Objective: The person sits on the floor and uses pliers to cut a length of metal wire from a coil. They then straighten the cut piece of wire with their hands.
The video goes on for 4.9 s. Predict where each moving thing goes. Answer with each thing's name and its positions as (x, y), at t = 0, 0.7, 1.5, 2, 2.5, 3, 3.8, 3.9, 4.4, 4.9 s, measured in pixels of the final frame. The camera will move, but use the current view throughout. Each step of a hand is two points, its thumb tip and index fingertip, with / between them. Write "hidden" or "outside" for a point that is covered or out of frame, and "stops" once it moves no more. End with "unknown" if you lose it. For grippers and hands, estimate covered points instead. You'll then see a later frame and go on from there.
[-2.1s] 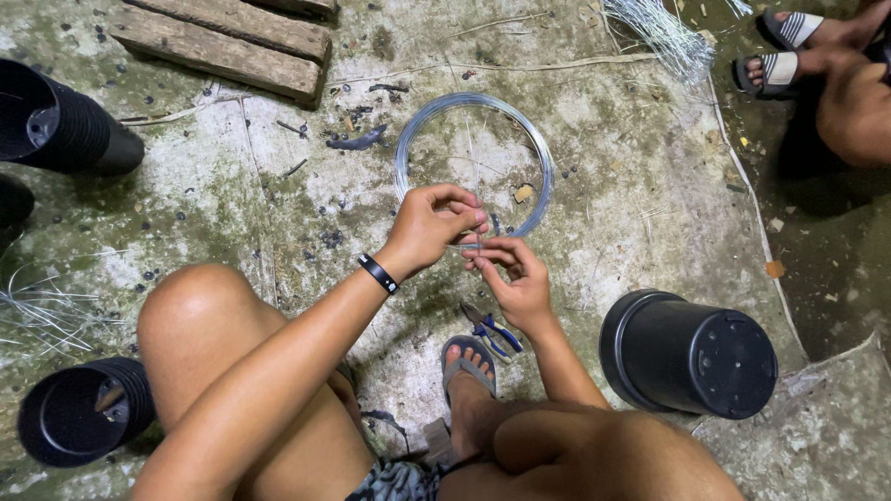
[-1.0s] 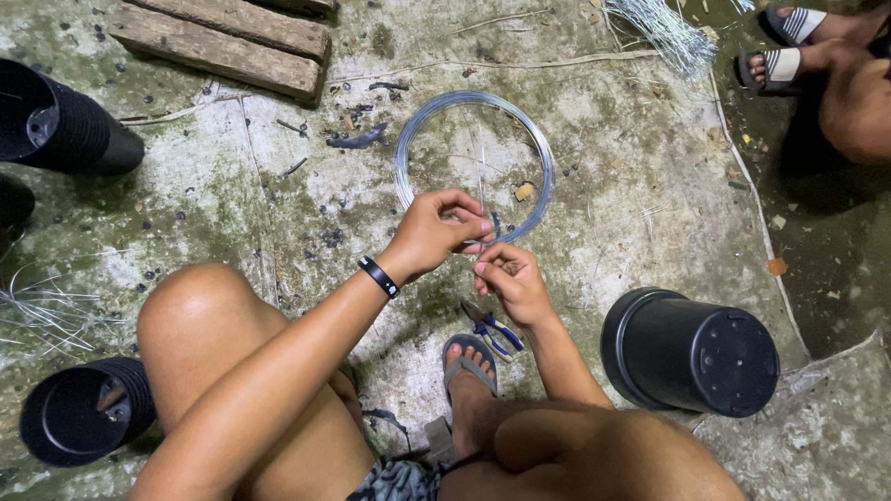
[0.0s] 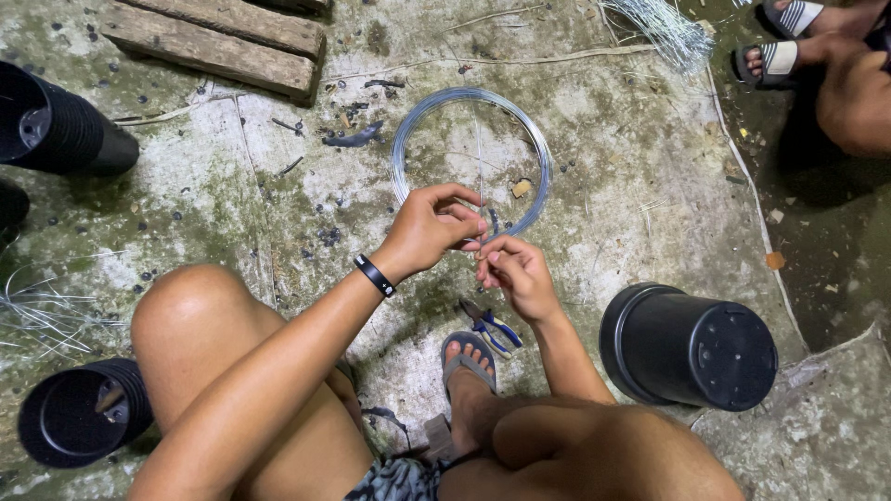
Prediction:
thin length of wire: (482, 230) (479, 227) (459, 209) (447, 196) (433, 181) (424, 186) (430, 184) stops
left hand: (479, 224)/(482, 207) (480, 221)/(480, 210) (448, 161)/(453, 159) (429, 126)/(435, 128) (408, 97)/(414, 103) (397, 92)/(403, 96) (394, 96)/(401, 96) (397, 96)/(402, 96) (396, 96)/(404, 94) (404, 104)/(409, 104)
right hand: (491, 255)/(481, 256) (479, 257)/(479, 260) (466, 263)/(468, 266) (461, 268)/(463, 271) (457, 274)/(459, 277) (453, 285)/(453, 289) (458, 280)/(460, 282) (459, 281)/(460, 283) (459, 280)/(460, 283) (458, 275)/(455, 269)

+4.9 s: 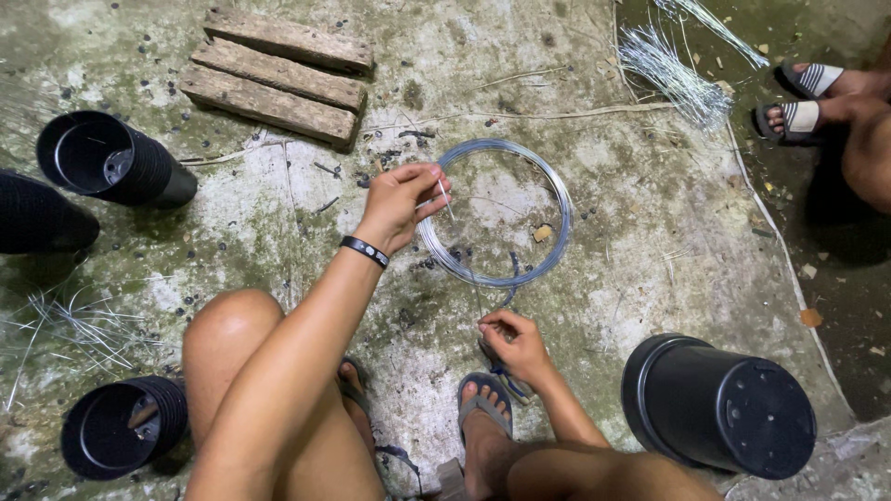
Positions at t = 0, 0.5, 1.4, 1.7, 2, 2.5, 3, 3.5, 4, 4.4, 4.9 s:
blue-handled pliers: (503, 373) (503, 373) (503, 373) (503, 373) (503, 373) (503, 373) (503, 373) (504, 374) (492, 368) (497, 346) (436, 306)
thin length of wire: (458, 248) (474, 229) (467, 244) (464, 247) (463, 249) (450, 260) (444, 276) (421, 327) (427, 358) stops
left hand: (433, 172)/(438, 172) (469, 211)/(473, 209) (449, 194)/(456, 195) (442, 189)/(449, 190) (441, 189)/(448, 190) (437, 194)/(436, 195) (433, 201)/(429, 203) (415, 288)/(413, 288) (429, 323)/(427, 323) (423, 327)/(421, 327) (424, 328)/(422, 330)
right hand: (482, 330)/(479, 325) (501, 265)/(494, 255) (479, 290)/(475, 290) (478, 301)/(475, 301) (477, 304)/(474, 306) (461, 312)/(460, 314) (444, 324)/(445, 318) (504, 378)/(518, 350) (498, 384)/(514, 360) (514, 351)/(512, 355) (473, 334)/(485, 327)

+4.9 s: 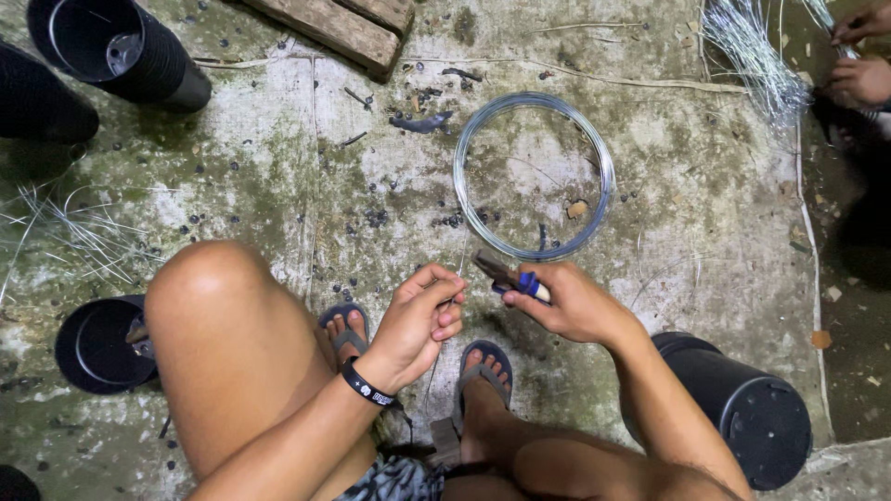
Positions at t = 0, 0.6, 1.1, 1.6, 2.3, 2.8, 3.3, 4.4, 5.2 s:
blue-handled pliers: (515, 280) (498, 273) (496, 270) (494, 268) (495, 270) (497, 268) (503, 267) (486, 283) (479, 282)
left hand: (456, 284)/(454, 285) (456, 283)/(454, 284) (457, 283)/(454, 283) (455, 284)/(453, 282) (456, 286)/(455, 285) (458, 284)/(460, 286) (439, 270)/(443, 275) (460, 259)/(467, 268) (453, 263)/(460, 268)
right hand: (507, 299)/(518, 294) (497, 297)/(511, 289) (494, 295)/(506, 285) (492, 294)/(507, 287) (496, 295)/(510, 282) (504, 291)/(508, 276) (504, 288)/(515, 278) (485, 300)/(498, 286) (481, 299)/(492, 283)

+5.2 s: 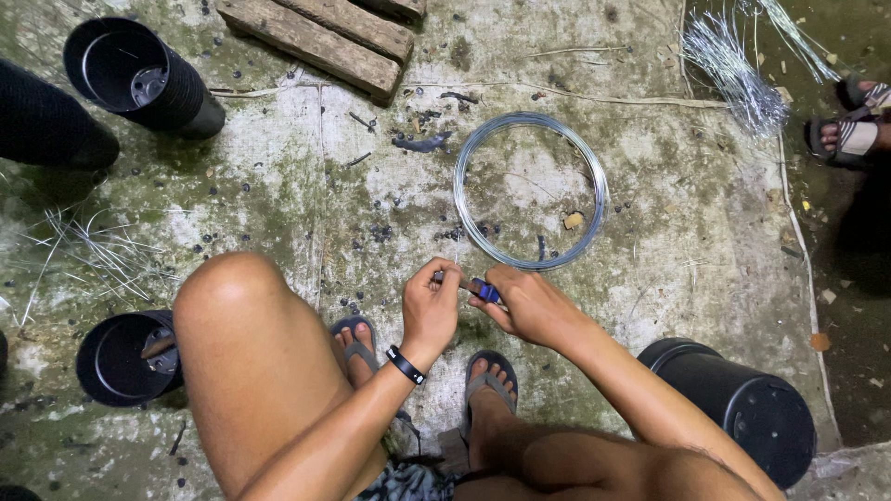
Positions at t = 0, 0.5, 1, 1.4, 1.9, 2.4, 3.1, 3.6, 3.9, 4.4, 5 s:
coil of silver wire: (530, 191) (530, 191) (530, 191) (530, 191) (530, 191) (530, 191) (530, 191) (530, 191) (530, 191) (535, 191) (566, 192)
blue-handled pliers: (480, 289) (484, 293) (492, 301) (500, 317) stops
thin length of wire: (443, 317) (436, 319) (441, 315) (447, 323) (464, 330) (485, 314) (467, 271) (471, 256) (455, 218) (430, 184) (423, 81)
left hand: (454, 271)/(461, 276) (447, 269)/(456, 274) (449, 263)/(456, 272) (447, 256)/(453, 265) (446, 249)/(454, 261) (458, 250)/(464, 261) (464, 255)/(466, 266) (467, 247)/(472, 256) (448, 208)/(455, 219) (412, 176)/(422, 191) (410, 70)/(416, 83)
right hand: (482, 305)/(493, 289) (496, 310)/(501, 297) (497, 315)/(504, 313) (472, 359)/(464, 342) (485, 380)/(481, 385) (534, 351)/(526, 350) (648, 310)/(642, 313) (639, 269)/(663, 263) (499, 259)/(510, 233) (499, 256)/(498, 243) (552, 249)/(554, 244)

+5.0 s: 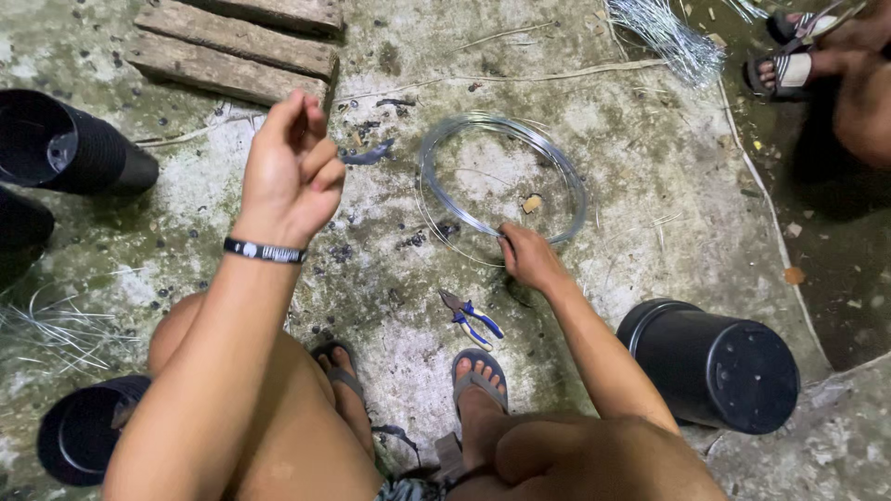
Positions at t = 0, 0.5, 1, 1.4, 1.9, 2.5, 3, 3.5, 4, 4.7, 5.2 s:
coil of silver wire: (504, 181) (499, 178) (496, 175) (495, 173) (494, 173) (489, 171) (487, 167) (484, 165) (477, 168) (464, 172) (464, 172)
thin length of wire: (313, 104) (351, 107) (396, 115) (437, 227) (453, 220) (453, 217) (450, 222) (440, 214) (423, 212) hidden hidden
left hand: (297, 96)/(305, 108) (353, 91)/(359, 101) (391, 102)/(402, 114) (454, 233)/(448, 242) (468, 201)/(472, 217) (472, 202)/(471, 215) (463, 198)/(463, 209) (452, 194)/(453, 205) (434, 190)/(433, 205) (380, 193)/(375, 217) (393, 216)/(375, 229)
right hand: (499, 241)/(501, 235) (503, 232)/(503, 226) (501, 228)/(502, 223) (496, 225)/(497, 220) (490, 226)/(490, 219) (512, 242)/(512, 230) (511, 262)/(512, 234) (508, 263)/(510, 256) (543, 271)/(546, 269) stops

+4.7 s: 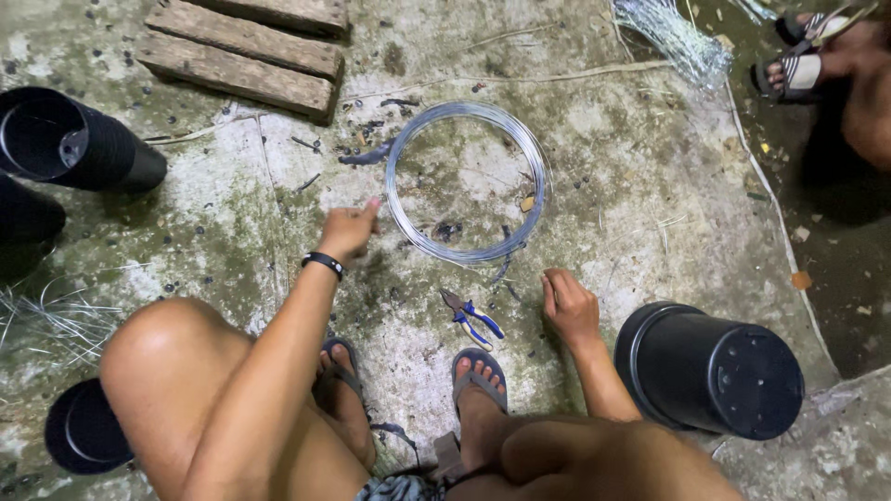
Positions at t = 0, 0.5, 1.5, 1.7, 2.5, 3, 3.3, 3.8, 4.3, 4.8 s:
thin length of wire: hidden hidden (510, 204) (508, 199) (431, 231) (429, 230) (431, 232) (430, 245) (470, 250) (471, 264)
left hand: (377, 203)/(372, 227) (390, 226)/(373, 238) (478, 252)/(480, 253) (440, 211)/(456, 223) (399, 169)/(410, 173) (427, 193)/(432, 186) (430, 196)/(437, 193) (440, 205)/(447, 208) (459, 258)/(462, 256) (459, 275)/(462, 277)
right hand: (546, 278)/(548, 275) (544, 280)/(544, 276) (507, 207)/(501, 197) (500, 226)/(493, 220) (436, 266)/(431, 260) (429, 272)/(427, 266) (420, 283)/(420, 277) (419, 298)/(419, 289) (483, 245)/(482, 243) (484, 252)/(486, 253)

